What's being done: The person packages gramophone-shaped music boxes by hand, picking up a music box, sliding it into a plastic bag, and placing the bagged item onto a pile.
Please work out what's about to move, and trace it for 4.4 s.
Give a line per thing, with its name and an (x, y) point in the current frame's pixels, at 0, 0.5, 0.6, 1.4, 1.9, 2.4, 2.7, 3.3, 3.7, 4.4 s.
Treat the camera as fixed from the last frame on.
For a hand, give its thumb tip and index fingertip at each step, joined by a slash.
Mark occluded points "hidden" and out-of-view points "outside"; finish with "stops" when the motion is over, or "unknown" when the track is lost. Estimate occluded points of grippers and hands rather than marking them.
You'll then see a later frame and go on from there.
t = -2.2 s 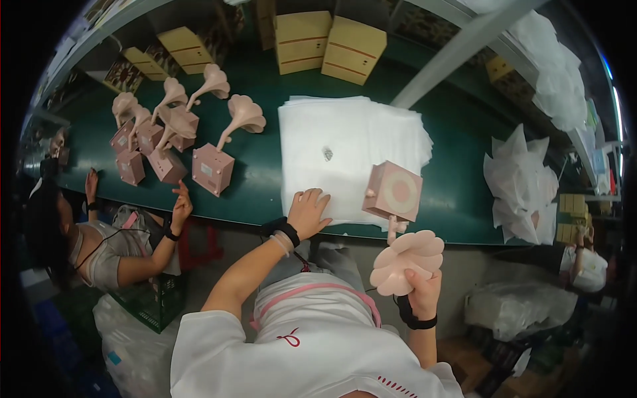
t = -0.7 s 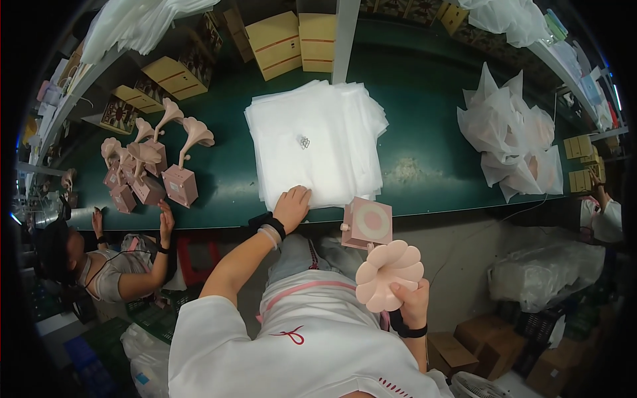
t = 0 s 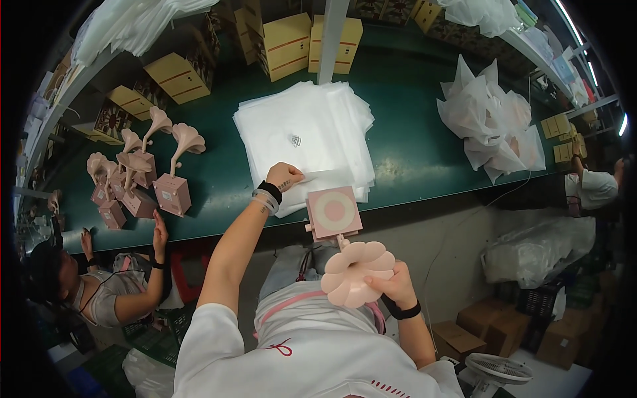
pink gramophone music box: (344, 244) (314, 214) (318, 207) (324, 182) (301, 169) (304, 173) (306, 183) (314, 181) (310, 166) (293, 150)
translucent white plastic bag: (304, 149) (294, 155) (295, 153) (299, 161) (288, 158) (294, 157) (290, 171) (297, 157) (292, 158) (295, 150)
left hand: (303, 177)/(299, 179) (295, 165)/(295, 161) (293, 164)/(293, 160) (281, 207)/(249, 181) (300, 212)/(297, 215) (289, 162)/(273, 137) (297, 141)/(305, 130) (303, 151)/(312, 151) (289, 133)/(289, 141) (278, 124)/(280, 127)
right hand: (369, 277)/(365, 266) (340, 240)/(335, 228) (347, 229)/(341, 218) (356, 205)/(350, 190) (322, 196)/(321, 184) (327, 187)/(331, 177) (326, 196)/(329, 187) (330, 197)/(336, 182) (321, 161)/(331, 141) (297, 124)/(307, 117)

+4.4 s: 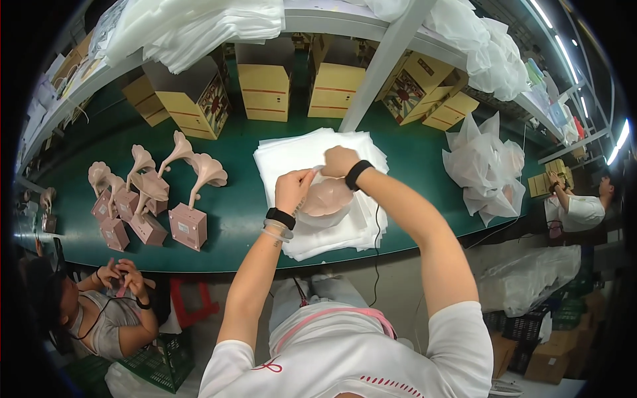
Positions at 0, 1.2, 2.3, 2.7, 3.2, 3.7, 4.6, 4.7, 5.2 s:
pink gramophone music box: (324, 199) (426, 213) hidden hidden hidden hidden hidden hidden hidden
pink gramophone music box: (195, 201) (195, 201) (214, 199) (350, 227) (405, 293) (381, 283) (364, 274) stops
translucent white plastic bag: (323, 197) (426, 213) hidden hidden hidden hidden hidden hidden hidden
left hand: (313, 172)/(313, 174) (432, 166)/(426, 171) (219, 237)/(184, 205) (306, 216)/(284, 190) (317, 237)/(313, 237) (318, 232)/(310, 232) (316, 238)/(309, 236) (315, 237)/(309, 236) (316, 226)/(316, 224)
right hand: (325, 171)/(334, 164) (461, 216)/(459, 218) (322, 240)/(321, 230) (389, 272)/(378, 247) (413, 316)/(413, 312) (407, 305)/(405, 293) (394, 283)/(389, 272) (396, 278)/(391, 268) (396, 278)/(390, 266)

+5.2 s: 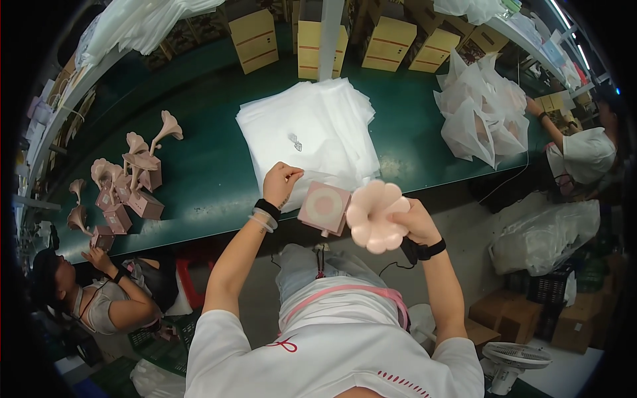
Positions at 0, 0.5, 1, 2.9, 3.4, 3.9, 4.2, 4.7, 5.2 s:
pink gramophone music box: (351, 213) (332, 215) (346, 198) (299, 146) (299, 146) (345, 106) (407, 99) (486, 125) hidden
translucent white plastic bag: (298, 151) (299, 153) (313, 160) (294, 173) (304, 157) (355, 107) (407, 100) (486, 125) hidden
left hand: (301, 174)/(300, 172) (306, 173)/(306, 171) (315, 168)/(314, 166) (294, 183)/(283, 178) (272, 134)/(275, 140) (343, 54)/(340, 62) (421, 54)/(419, 56) (238, 167)/(223, 165) (163, 186)/(158, 192)
right hand: (389, 217)/(381, 206) (364, 232)/(359, 220) (375, 216)/(369, 209) (342, 129)/(341, 135) (326, 122)/(324, 125) (404, 100)/(399, 104) (451, 105)/(446, 108) (452, 140)/(456, 134) (245, 192)/(242, 193)

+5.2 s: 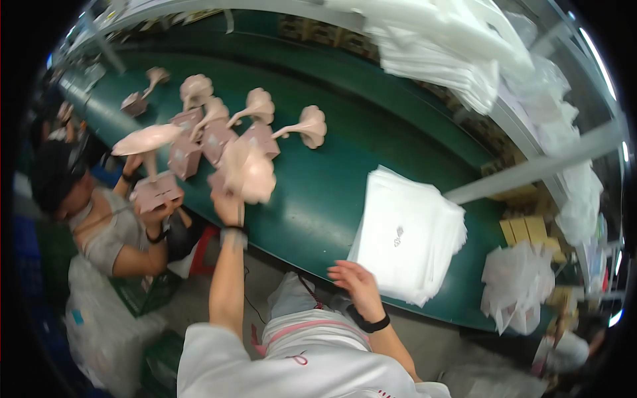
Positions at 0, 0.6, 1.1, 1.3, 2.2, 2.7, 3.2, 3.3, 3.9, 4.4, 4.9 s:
pink gramophone music box: (240, 175) (440, 322) (426, 350) (423, 345) (403, 327) (399, 335) (386, 324) (399, 318) (404, 304) (410, 286) (400, 254)
translucent white plastic bag: (396, 237) (396, 237) (395, 237) (394, 239) (392, 243) (393, 250) (393, 253) (395, 256) (404, 285) (402, 274) (402, 251)
left hand: (250, 175)/(238, 174) (379, 288)/(386, 275) (375, 278)/(369, 275) (382, 277)/(373, 269) (378, 281)/(381, 270) (386, 271)/(384, 266) (383, 271)/(382, 267) (379, 274)/(379, 270) (376, 314)/(377, 306) (376, 296)/(379, 287) (371, 289)/(371, 291)
right hand: (347, 269)/(338, 261) (419, 349)/(428, 341) (416, 370)/(420, 364) (418, 369)/(421, 360) (404, 353)/(404, 345) (402, 363)/(402, 357) (401, 347)/(400, 342) (412, 338)/(410, 334) (416, 334)/(417, 320) (421, 319)/(423, 304) (411, 284)/(413, 274)

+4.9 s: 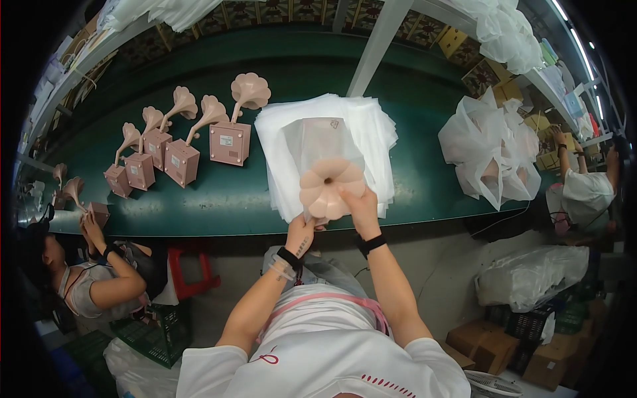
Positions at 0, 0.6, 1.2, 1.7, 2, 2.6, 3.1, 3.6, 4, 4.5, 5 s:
pink gramophone music box: hidden hidden hidden hidden (482, 175) (482, 175) (482, 175) (480, 175) (490, 187) (513, 204) (509, 204)
pink gramophone music box: (328, 169) (332, 159) (332, 159) (399, 134) (447, 172) (408, 187) (425, 191) (438, 183) (438, 205) (474, 214) (487, 183)
translucent white plastic bag: hidden hidden hidden hidden (483, 179) (483, 179) (483, 179) (479, 178) (489, 192) (513, 206) (510, 208)
translucent white plastic bag: (323, 164) (326, 185) (327, 154) (418, 144) (450, 173) (422, 196) (443, 199) (447, 193) (435, 214) (473, 220) (482, 189)
pink music box in a white bag: hidden hidden hidden (525, 177) (525, 177) (530, 173) (532, 185) (547, 165) stops
pink music box in a white bag: hidden hidden hidden hidden (494, 167) (494, 167) (494, 167) (494, 167) (498, 175) (518, 182) (522, 179)
left hand: (316, 215)/(321, 219) (320, 210)/(313, 209) (299, 118)/(298, 123) (429, 73)/(415, 78) (465, 135)/(460, 137) (417, 147)/(415, 145) (440, 179)/(431, 175) (462, 182)/(452, 174) (438, 191)/(441, 195) (473, 201)/(462, 185) (483, 170)/(479, 169)
right hand: (345, 188)/(345, 179) (353, 123)/(353, 127) (354, 131)/(356, 132) (481, 148)/(478, 150) (477, 196)/(476, 195) (498, 185)/(515, 189) (499, 191)/(504, 188) (466, 209)/(473, 200) (449, 212)/(453, 207) (486, 211)/(486, 209) (493, 201)/(496, 203)

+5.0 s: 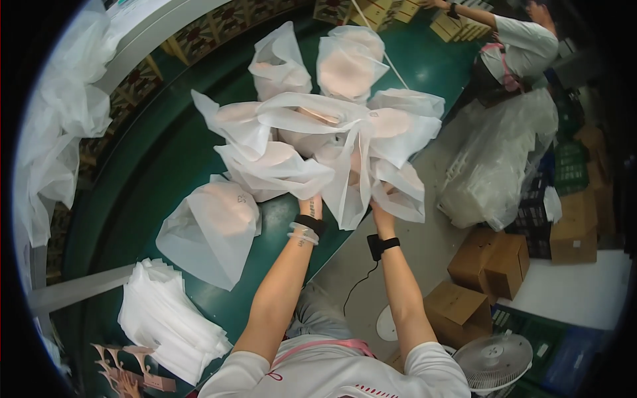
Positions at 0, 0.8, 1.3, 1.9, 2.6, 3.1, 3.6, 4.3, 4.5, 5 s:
pink gramophone music box: (223, 214) (251, 210) (328, 197) hidden hidden hidden hidden hidden hidden hidden
pink gramophone music box: (396, 184) (411, 185) hidden hidden hidden hidden hidden hidden hidden hidden
pink gramophone music box: (350, 169) (372, 156) hidden hidden hidden hidden hidden hidden hidden hidden
pink gramophone music box: (120, 336) (120, 336) (120, 336) (151, 354) (164, 366) (223, 395) (251, 391) (227, 390) (229, 384) (215, 370)
translucent white plastic bag: (211, 231) (241, 228) (330, 208) hidden hidden hidden hidden hidden hidden hidden
translucent white plastic bag: (400, 191) (416, 192) hidden hidden hidden hidden hidden hidden hidden hidden
translucent white plastic bag: (346, 184) (373, 166) hidden hidden hidden hidden hidden hidden hidden hidden
translucent white plastic bag: hidden hidden hidden (162, 333) (162, 333) (162, 333) (165, 324) (171, 323) (170, 328) (173, 349)
left hand: (317, 180)/(316, 175) (246, 219)/(249, 214) (334, 222)/(327, 220) (166, 366)/(146, 374) (174, 389)/(152, 390) (201, 357)/(186, 351) (203, 351)/(198, 349) (198, 346)/(199, 345) (187, 346)/(187, 344) (182, 367)/(180, 364)
right hand: (370, 194)/(379, 186) (348, 180)/(353, 174) (346, 226)/(347, 218) (232, 336)/(229, 335) (237, 368)/(235, 358) outside outside/(268, 396) outside outside/(247, 396) (230, 393)/(224, 385)

